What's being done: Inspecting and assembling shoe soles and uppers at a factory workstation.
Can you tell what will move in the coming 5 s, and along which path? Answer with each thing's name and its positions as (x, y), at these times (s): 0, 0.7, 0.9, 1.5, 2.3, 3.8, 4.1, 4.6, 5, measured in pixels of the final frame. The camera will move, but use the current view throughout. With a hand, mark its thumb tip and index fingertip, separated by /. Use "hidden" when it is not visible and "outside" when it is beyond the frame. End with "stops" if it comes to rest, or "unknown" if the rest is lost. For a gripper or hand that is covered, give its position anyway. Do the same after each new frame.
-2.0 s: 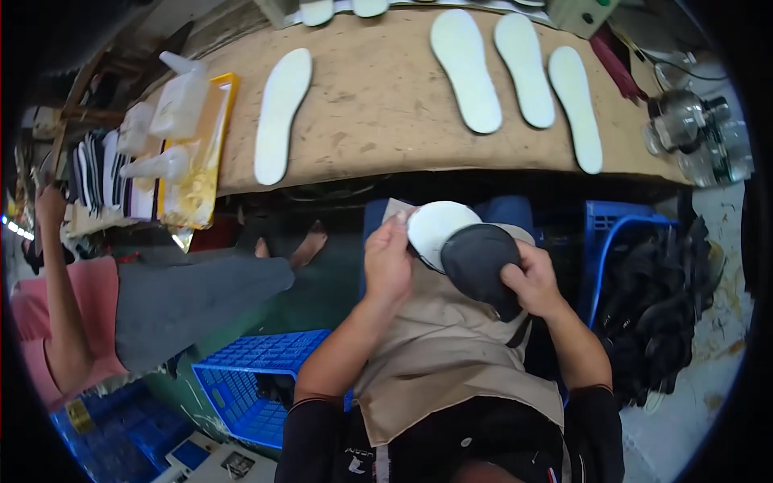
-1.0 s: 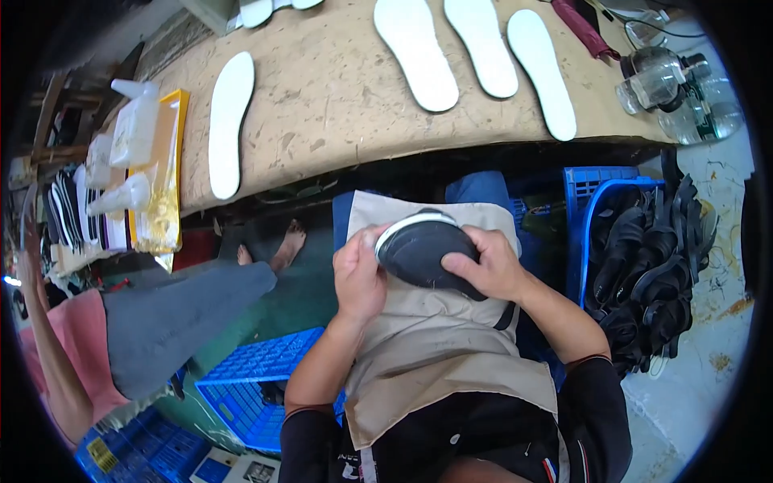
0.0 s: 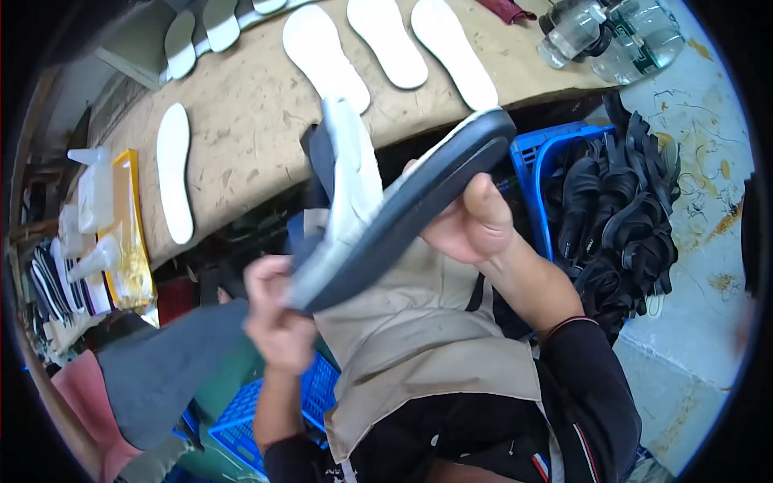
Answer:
black sandal with white-lined sole: (389, 217) (380, 270) (382, 270) (374, 266) (370, 267) (398, 246) (399, 225) (350, 249) (365, 259)
left hand: (280, 306)/(275, 262) (320, 249)/(339, 242) (333, 259)/(349, 246) (322, 251)/(330, 230) (329, 255)/(333, 240) (384, 265)/(410, 269) (368, 249)/(379, 249) (331, 242)/(324, 219) (347, 249)/(345, 228)
right hand: (476, 166)/(441, 162) (397, 270)/(378, 230) (402, 271)/(382, 228) (391, 267)/(374, 225) (388, 274)/(373, 228) (407, 280)/(400, 199) (397, 261)/(415, 174) (421, 205)/(404, 207) (377, 224)/(366, 224)

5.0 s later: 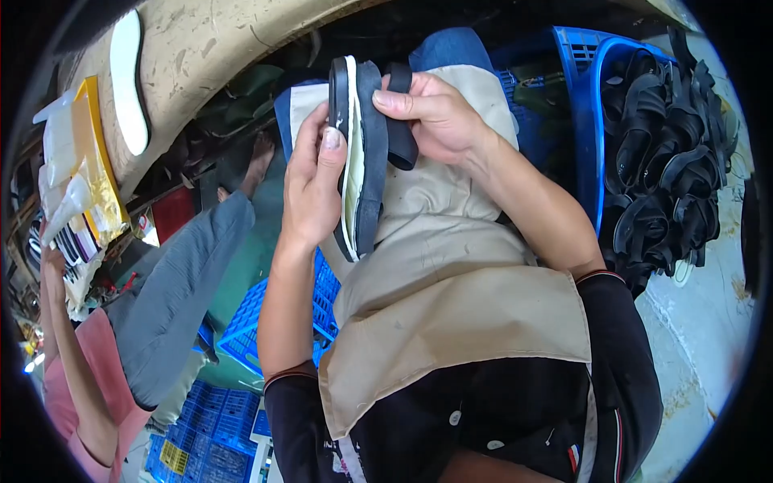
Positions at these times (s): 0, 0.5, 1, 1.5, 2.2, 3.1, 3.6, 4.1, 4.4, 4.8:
black sandal with white-lined sole: (362, 151) (348, 141) (342, 137) (348, 128) (378, 138) (352, 158) (347, 149) (395, 132) (407, 132) (436, 136)
left hand: (338, 138)/(336, 111) (317, 123)/(319, 110) (316, 116)/(309, 108) (319, 122)/(333, 85) (299, 75)/(314, 72) (288, 97)/(307, 93) (282, 88)/(304, 88) (365, 42)/(367, 93) (386, 35)/(387, 87) (427, 56)/(417, 102)
right hand: (377, 101)/(362, 102) (396, 117)/(396, 107) (359, 199)/(368, 184) (364, 55)/(343, 17) (371, 47)/(375, 67) (294, 63)/(345, 95) (309, 64)/(344, 107) (388, 83)/(385, 91) (409, 100)/(407, 93) (448, 100)/(445, 101)

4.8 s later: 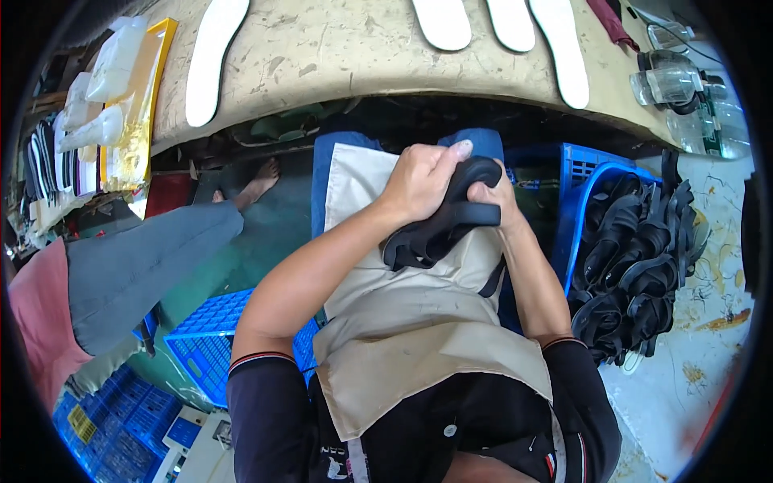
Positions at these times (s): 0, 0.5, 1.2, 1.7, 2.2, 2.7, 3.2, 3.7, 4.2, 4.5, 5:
black sandal with white-lined sole: (444, 215) (468, 223) (475, 237) (475, 240) (401, 260) (374, 245) (396, 251) (356, 155) (380, 210) (383, 210) (368, 209)
left hand: (458, 150)/(437, 183) (426, 219)/(429, 216) (451, 218)/(453, 219) (445, 244)/(459, 226) (363, 226)/(370, 219) (368, 202)/(371, 210) (398, 185)/(374, 179) (297, 244)/(293, 239) (349, 157)/(346, 133) (343, 143)/(355, 151) (328, 137)/(343, 139)
right hand: (463, 190)/(458, 188) (510, 207)/(478, 197) (512, 216)/(480, 211) (486, 231)/(474, 219) (388, 262)/(415, 243) (359, 251)/(392, 233) (378, 224)/(386, 205) (418, 104)/(421, 53) (381, 143)/(377, 106) (391, 137)/(390, 154) (369, 132)/(383, 155)

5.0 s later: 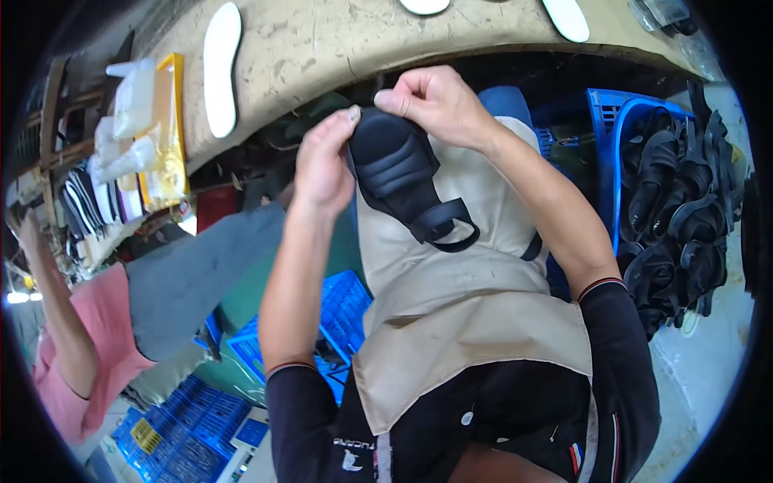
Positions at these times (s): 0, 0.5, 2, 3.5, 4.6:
black sandal with white-lined sole: (399, 175) (382, 194) (381, 248) (441, 173) (460, 170)
left hand: (348, 114)/(364, 113) (317, 149)/(346, 152) (264, 237)/(342, 219) (408, 120)/(407, 137) (426, 97)/(438, 107)
right hand: (383, 100)/(403, 121) (340, 124)/(377, 143) (383, 237)/(397, 241) (433, 127)/(424, 148) (447, 104)/(440, 128)

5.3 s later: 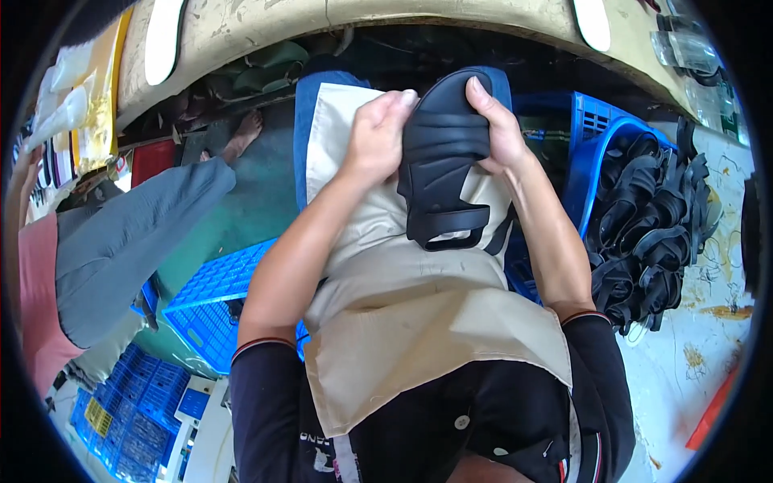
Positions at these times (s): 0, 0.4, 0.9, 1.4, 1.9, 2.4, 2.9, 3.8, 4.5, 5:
black sandal with white-lined sole: (442, 159) (449, 161) (463, 170) (475, 176) (477, 179) (474, 177) (435, 166) (404, 160) (381, 162) (371, 144)
left hand: (410, 99)/(425, 115) (406, 127)/(420, 138) (429, 135)/(442, 142) (428, 160)/(435, 162) (440, 155)/(443, 158) (444, 146)/(449, 151) (391, 98)/(403, 116) (400, 68)/(387, 93) (339, 97)/(360, 89) (309, 87)/(346, 95)
right hand: (466, 90)/(440, 103) (469, 92)/(444, 106) (506, 100)/(464, 114) (530, 107)/(484, 118) (538, 115)/(493, 123) (529, 106)/(488, 117) (447, 99)/(429, 126) (389, 114)/(394, 152) (406, 129)/(384, 114) (382, 58)/(364, 81)

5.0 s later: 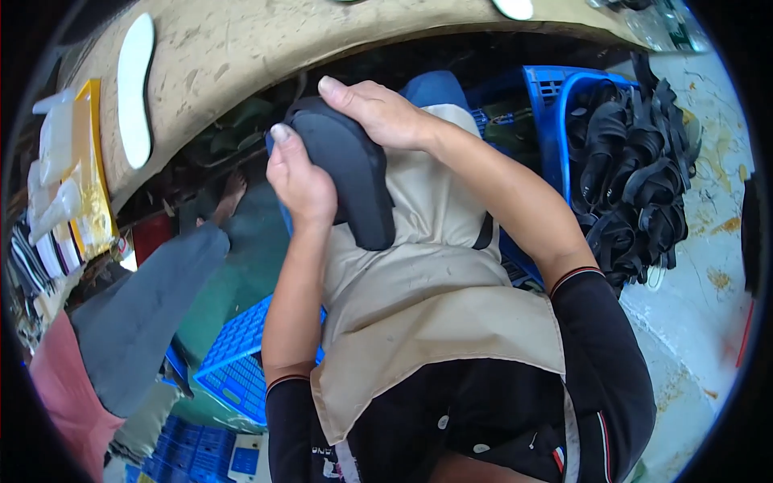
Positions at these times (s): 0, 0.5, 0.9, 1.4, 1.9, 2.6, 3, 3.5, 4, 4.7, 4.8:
black sandal with white-lined sole: (345, 169) (327, 181) (354, 179) (362, 203) (271, 104) (343, 210) (340, 203) (372, 176) (343, 144) (253, 226) (261, 231)
left hand: (276, 132)/(311, 130) (254, 159)/(289, 149) (294, 161)/(333, 148) (330, 180)/(325, 217) (182, 171)/(196, 157) (280, 166)/(295, 165) (289, 177)/(304, 163) (360, 170)/(347, 147) (342, 191)/(324, 174) (241, 221)/(268, 192) (257, 230)/(285, 206)
right hand: (333, 89)/(324, 112) (355, 192)/(354, 161) (359, 149)/(339, 104) (352, 165)/(370, 165) (436, 81)/(397, 101) (313, 146)/(339, 156) (348, 164)/(339, 147) (378, 134)/(376, 136) (344, 145)/(357, 90) (335, 291)/(296, 246) (328, 242)/(295, 157)

